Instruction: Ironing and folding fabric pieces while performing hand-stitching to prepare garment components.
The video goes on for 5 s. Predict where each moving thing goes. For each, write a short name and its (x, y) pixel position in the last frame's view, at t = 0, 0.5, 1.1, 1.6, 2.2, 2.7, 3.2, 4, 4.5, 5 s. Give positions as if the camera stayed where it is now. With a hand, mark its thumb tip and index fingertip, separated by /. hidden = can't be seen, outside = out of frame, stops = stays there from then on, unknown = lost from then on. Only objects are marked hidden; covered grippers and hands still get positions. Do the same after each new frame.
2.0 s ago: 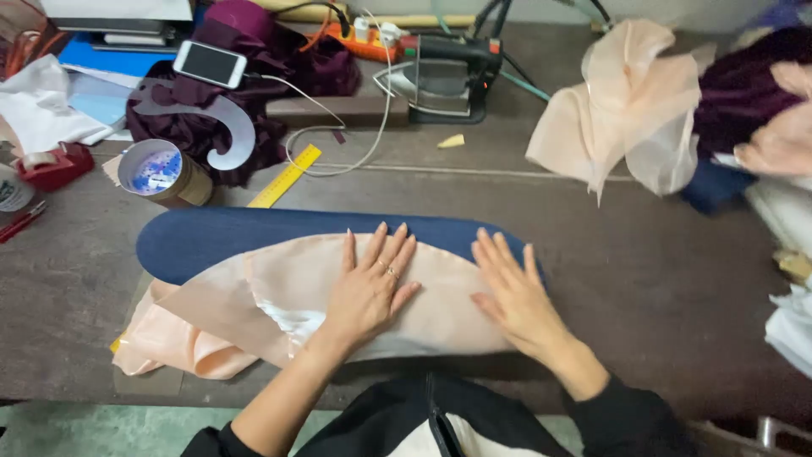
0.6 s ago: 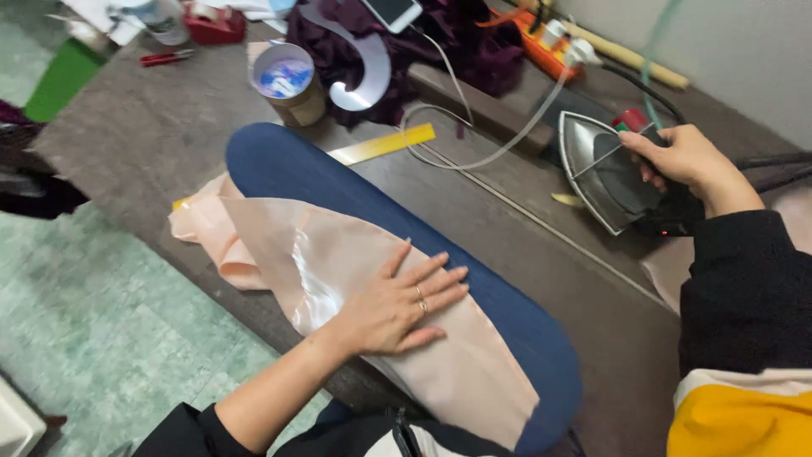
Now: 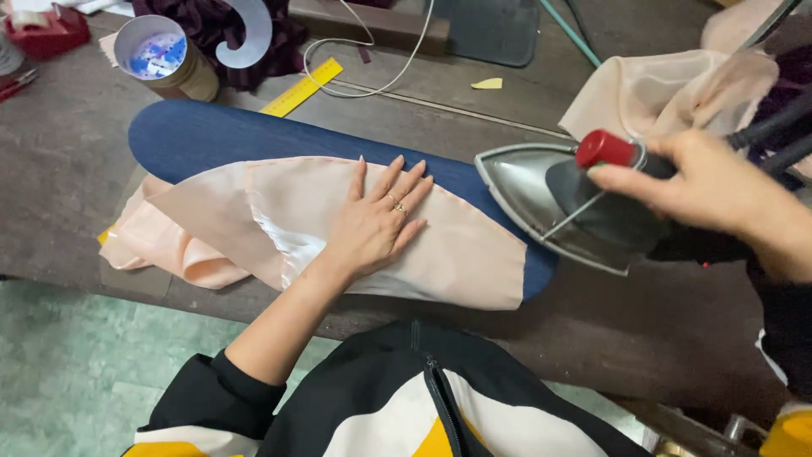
steam iron with red button: (586, 203) (547, 260) (470, 204) (525, 235) (584, 223) (387, 187) (307, 166) (475, 221) (611, 203) (490, 10)
left hand: (425, 222)/(432, 177) (424, 224)/(430, 180) (319, 192)/(313, 151) (310, 191)/(309, 150) (313, 191)/(306, 151) (311, 190)/(300, 149) (212, 206)/(209, 181) (244, 193)/(226, 191) (241, 190)/(224, 192) (240, 183)/(219, 173)
right hand: (598, 177)/(641, 203) (553, 241)/(573, 251) (457, 184)/(498, 199) (524, 214)/(539, 216) (608, 194)/(652, 230) (386, 160)/(449, 166) (301, 150)/(367, 140) (469, 196)/(531, 202) (628, 157)/(634, 170) outside

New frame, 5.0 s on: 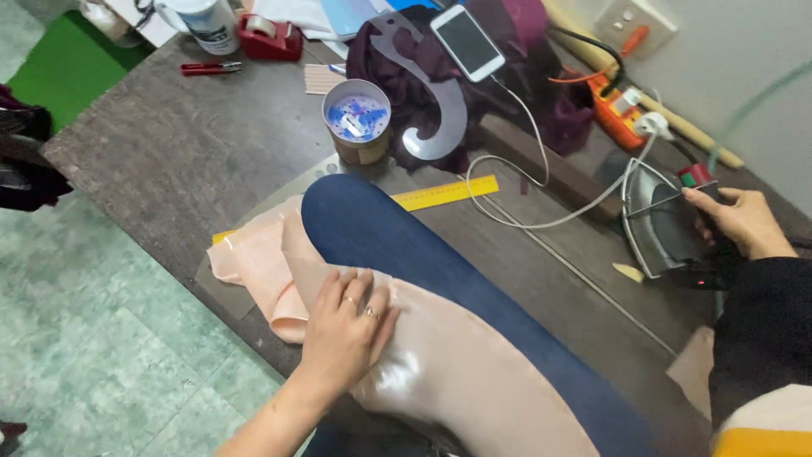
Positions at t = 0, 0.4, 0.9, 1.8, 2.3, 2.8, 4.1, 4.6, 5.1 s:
steam iron with red button: (679, 222) (668, 237) stops
dark wooden pressing block: (548, 171) (548, 171) (535, 179) (480, 341) (583, 435) (578, 415) outside outside outside
left hand: (397, 306)/(382, 287) (398, 301)/(387, 282) (398, 306)/(385, 285) (376, 308)/(384, 295) (379, 308)/(383, 295) (489, 381)/(494, 321) (552, 429)/(581, 409) (579, 454)/(588, 451) outside
right hand: (684, 190)/(695, 208) (643, 207)/(644, 197) (542, 213)/(561, 188) (512, 386)/(533, 346) outside outside/(619, 447) outside outside outside

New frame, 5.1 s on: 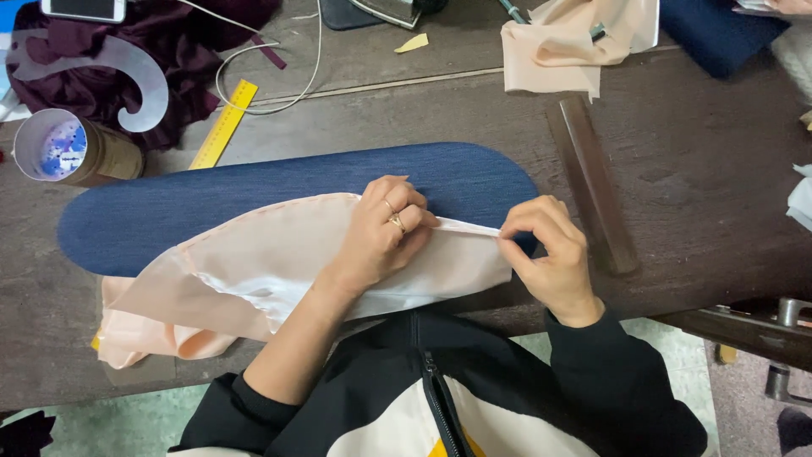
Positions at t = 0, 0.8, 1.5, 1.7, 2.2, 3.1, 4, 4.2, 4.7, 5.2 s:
peach satin piece with curved seam: (311, 260) (300, 266) (361, 261) (350, 247) (363, 239) (338, 276) (333, 271) (285, 266) (270, 260) (340, 246)
left hand: (433, 221)/(430, 224) (433, 221)/(432, 215) (203, 293)/(195, 289) (153, 228)/(156, 239) (274, 180)/(284, 191) (281, 224)/(285, 241) (290, 267)/(286, 281) (390, 262)/(357, 201) (115, 356)/(119, 354) (258, 170)/(241, 128)
right hand: (501, 229)/(501, 237) (456, 224)/(454, 221) (459, 172)/(460, 169) (481, 167)/(482, 168) (552, 147)/(548, 138) (302, 215)/(294, 219) (264, 179)/(272, 187) (213, 173)/(218, 188) (333, 140)/(341, 158) (462, 153)/(456, 150)

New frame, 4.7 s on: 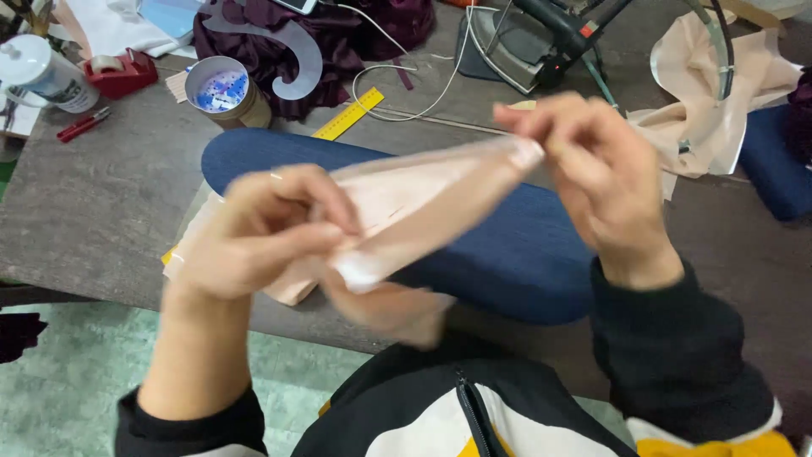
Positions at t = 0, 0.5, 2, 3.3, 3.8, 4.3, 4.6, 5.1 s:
peach satin piece with curved seam: (406, 222) (429, 242) (434, 248) (424, 240) (439, 261) (444, 252) (440, 248) (428, 238)
left hand: (343, 233)/(348, 232) (401, 154)/(405, 117) (422, 195)/(431, 178) (535, 214)/(527, 214) (499, 200)/(491, 202) (481, 205)/(472, 203) (455, 190)/(445, 199) (427, 160)/(410, 184)
right hand: (549, 137)/(551, 151) (572, 195)/(566, 192) (576, 200)/(574, 191) (556, 213)/(555, 215) (648, 197)/(640, 194) (593, 194)/(592, 193) (686, 199)/(688, 201) outside

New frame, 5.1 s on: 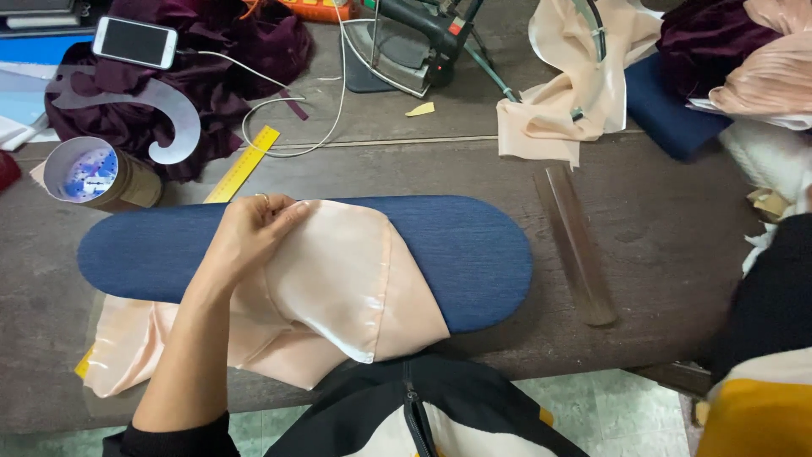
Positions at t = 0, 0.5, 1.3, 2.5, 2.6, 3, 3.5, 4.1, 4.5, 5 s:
steam iron with red button: (406, 44) (406, 44) (406, 44) (406, 44) (406, 44) (406, 44) (406, 44) (398, 36) (396, 43) (456, 92)
peach satin piece with curved seam: (336, 282) (332, 289) (336, 293) (337, 321) (333, 309) (356, 284) (348, 295) stops
left hand: (311, 205)/(304, 232) (301, 210)/(313, 203) (308, 225)/(314, 179) (164, 280)/(169, 291) (203, 244)/(202, 250) (237, 238)/(220, 237) (272, 255)/(267, 232) (287, 257)/(278, 229) (279, 261)/(273, 229) (286, 260)/(278, 227)

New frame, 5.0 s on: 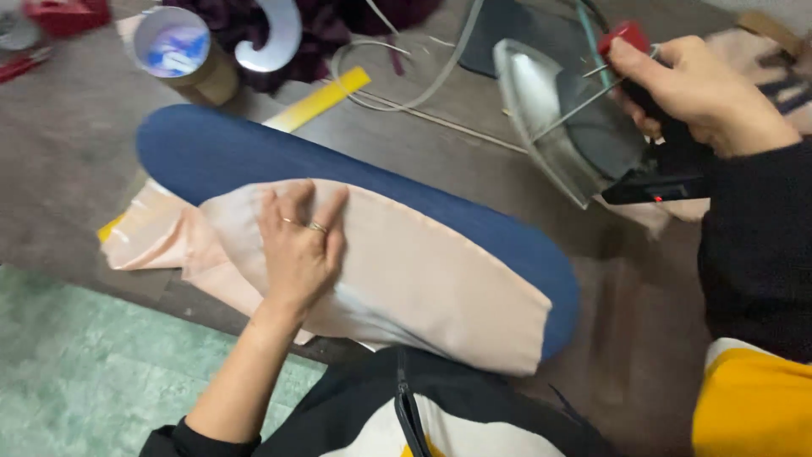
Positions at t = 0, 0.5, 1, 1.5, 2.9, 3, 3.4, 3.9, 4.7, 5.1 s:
steam iron with red button: (590, 127) (500, 283) (549, 308) (431, 243) (597, 328) (619, 309) (575, 95) (536, 55) stops
dark wooden pressing block: (615, 317) (615, 317) hidden hidden hidden hidden hidden hidden (634, 247) (283, 208)
left hand: (337, 223)/(342, 189) (337, 225)/(342, 193) (338, 221)/(338, 194) (280, 215)/(276, 196) (260, 218)/(261, 210) (262, 219)/(261, 208) (272, 223)/(267, 203) (268, 228)/(264, 205) (261, 223)/(259, 206) (247, 231)/(241, 215)
right hand: (603, 46)/(628, 101) (496, 258)/(555, 266) (549, 285)/(570, 279) (410, 219)/(480, 213) (607, 288)/(620, 290) (634, 263)/(653, 289) (566, 45)/(590, 75) (583, 53)/(597, 36) (607, 279)/(652, 239) (354, 224)/(321, 168)

